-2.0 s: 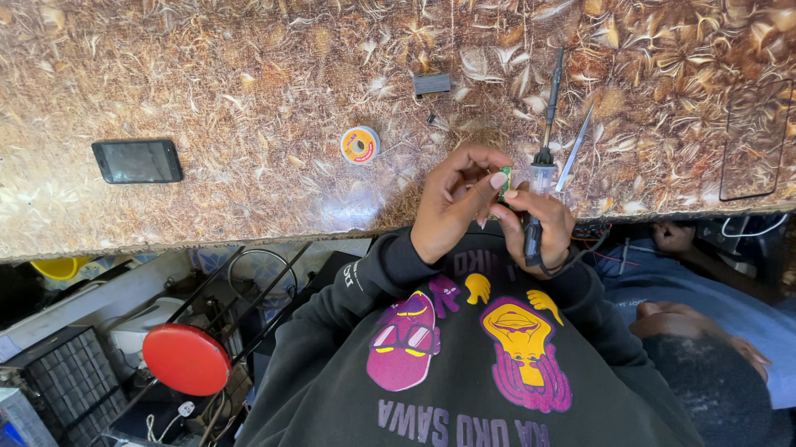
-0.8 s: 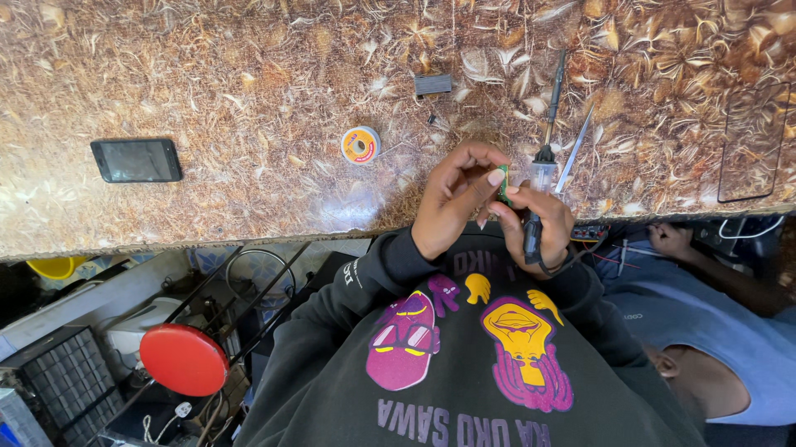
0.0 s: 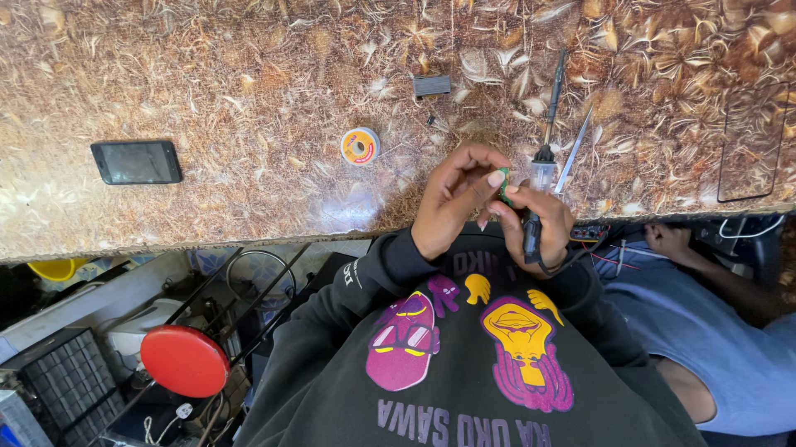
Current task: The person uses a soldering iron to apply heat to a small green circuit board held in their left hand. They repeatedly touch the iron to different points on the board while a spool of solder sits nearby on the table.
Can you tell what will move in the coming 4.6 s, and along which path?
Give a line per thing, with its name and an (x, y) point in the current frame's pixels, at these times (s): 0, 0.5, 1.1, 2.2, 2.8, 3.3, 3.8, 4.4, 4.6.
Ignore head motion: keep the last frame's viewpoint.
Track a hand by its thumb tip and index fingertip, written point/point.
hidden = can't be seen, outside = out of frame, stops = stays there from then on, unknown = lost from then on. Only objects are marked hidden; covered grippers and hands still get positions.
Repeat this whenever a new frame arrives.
small green circuit board: (505, 184) (503, 183) (501, 183) (497, 186) (480, 143) (475, 144) (475, 143) stops
soldering iron with black handle: (544, 159) (542, 159) (543, 157) (543, 130) (544, 177) (556, 171) (543, 180) (536, 180) (542, 173)
left hand: (494, 177)/(506, 163) (489, 172)/(503, 163) (488, 173)/(500, 159) (486, 191)/(491, 193) (467, 146)/(466, 155) (469, 151)/(462, 151) (463, 151)/(458, 152) stops
right hand: (498, 204)/(515, 185) (496, 204)/(513, 185) (498, 200)/(515, 180) (515, 171)/(517, 150) (531, 204)/(535, 184) (567, 179)/(567, 172) (555, 188)/(555, 183) (541, 192)/(551, 181) (537, 190)/(556, 174)

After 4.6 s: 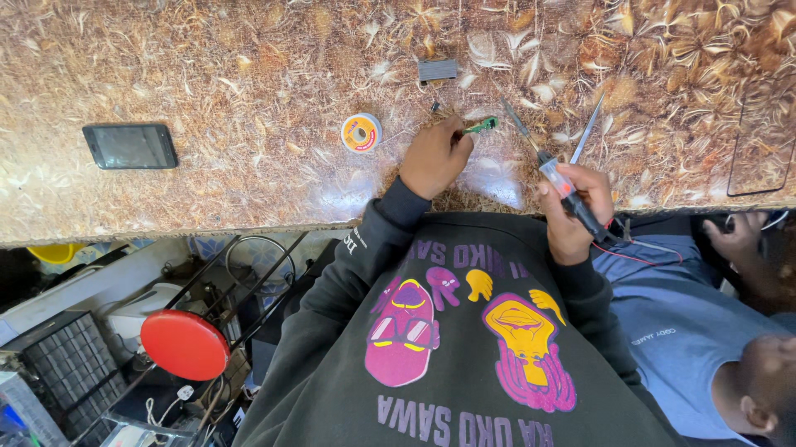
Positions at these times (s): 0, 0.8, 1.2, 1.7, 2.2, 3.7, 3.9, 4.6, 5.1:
soldering iron with black handle: (549, 165) (557, 151) (546, 160) (529, 167) (527, 170) (522, 172) (522, 173) (523, 173) (532, 181)
right hand: (542, 183)/(563, 166) (567, 150)/(576, 146) (549, 165)/(561, 159) (529, 179)/(539, 169) (524, 181)/(533, 172) (521, 182)/(527, 173) (520, 184)/(526, 173) (521, 184)/(525, 174) (531, 197)/(538, 184)

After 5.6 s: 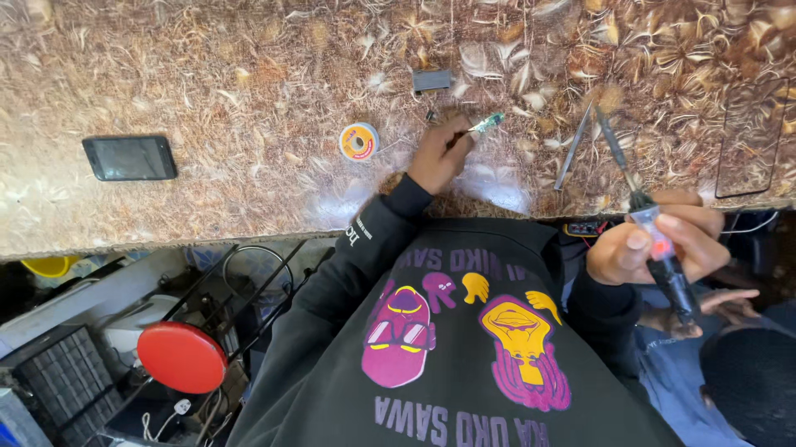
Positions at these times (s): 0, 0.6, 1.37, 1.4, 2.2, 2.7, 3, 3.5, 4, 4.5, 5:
soldering iron with black handle: (644, 212) (562, 197) (532, 187) stops
right hand: (644, 236)/(667, 228) (560, 210)/(574, 198) (529, 198)/(535, 188) stops

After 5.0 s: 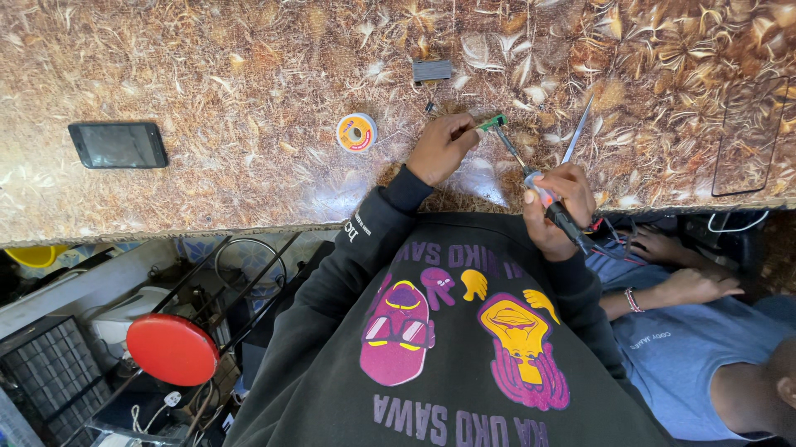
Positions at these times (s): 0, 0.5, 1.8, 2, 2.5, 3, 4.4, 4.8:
small green circuit board: (490, 123) (489, 123) (490, 122) (490, 122) (489, 124) (490, 123) (490, 123) (506, 120)
soldering iron with black handle: (532, 178) (531, 179) (533, 178) (534, 181) (532, 180) (533, 180) (534, 180) (633, 227)
right hand: (532, 192)/(537, 182) (530, 191)/(536, 182) (532, 191)/(537, 182) (533, 193)/(537, 182) (531, 193)/(536, 183) (532, 193)/(538, 183) (533, 194)/(538, 182) (625, 249)/(650, 242)

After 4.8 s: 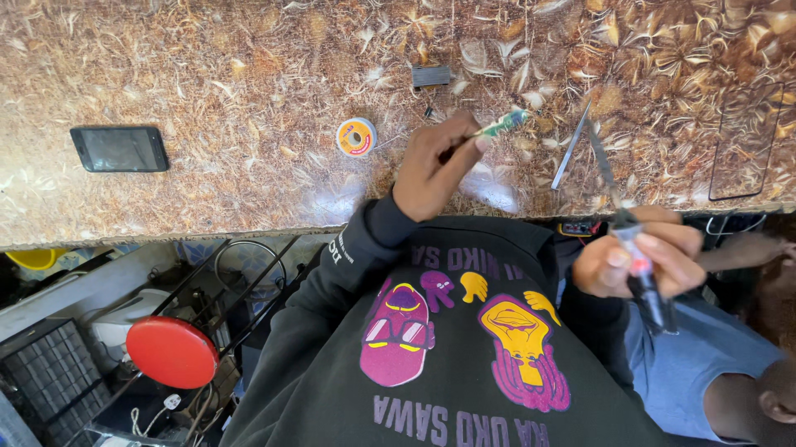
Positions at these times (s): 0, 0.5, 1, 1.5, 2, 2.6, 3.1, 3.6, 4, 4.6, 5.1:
small green circuit board: (501, 124) (485, 134) (494, 154) (509, 186) (501, 178) (493, 172) stops
soldering iron with black handle: (627, 230) (614, 211) (615, 231) (659, 250) (635, 256) (592, 257) (593, 251) (594, 246) (599, 238) (603, 230) (596, 228)
left hand: (483, 144)/(468, 163) (472, 143)/(455, 158) (481, 162)/(461, 180) (492, 196)/(471, 213) (486, 189)/(464, 209) (481, 186)/(461, 206) (480, 188)/(460, 204) (478, 191)/(466, 201) stops
right hand: (619, 251)/(644, 244) (611, 231)/(632, 227) (633, 253)/(639, 243) (688, 272)/(685, 262) (670, 282)/(670, 263) (615, 280)/(626, 268) (618, 268)/(628, 259) (620, 264)/(632, 254) (633, 255)/(642, 247) (629, 236)/(627, 253) (626, 241)/(636, 234)

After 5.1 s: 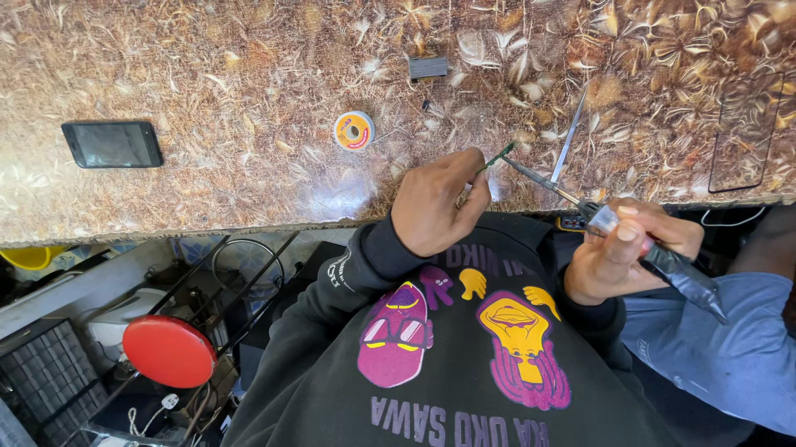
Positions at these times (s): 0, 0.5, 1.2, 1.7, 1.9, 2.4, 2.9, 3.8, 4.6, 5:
small green circuit board: (495, 159) (477, 131) (485, 145) (488, 150) (489, 150) (475, 145) (478, 120) (482, 115) (481, 115) (495, 119)
soldering iron with black handle: (599, 216) (628, 232) (626, 237) (623, 239) (622, 238) (764, 153) (630, 139) (532, 170) (531, 168) (594, 205)
left hand: (481, 176)/(468, 187) (458, 143)/(455, 159) (467, 160)/(450, 182) (469, 164)/(454, 190) (471, 165)/(457, 190) (466, 157)/(449, 172) (467, 128)/(471, 149) (467, 127)/(471, 142) (466, 126)/(469, 142) (481, 133)/(474, 158)
right hand: (631, 228)/(640, 222) (675, 246)/(661, 242) (672, 252)/(666, 242) (667, 253)/(664, 241) (665, 254)/(667, 240) (787, 172)/(773, 173) (659, 138)/(655, 134) (528, 182)/(527, 176) (528, 179)/(526, 173) (598, 225)/(604, 219)

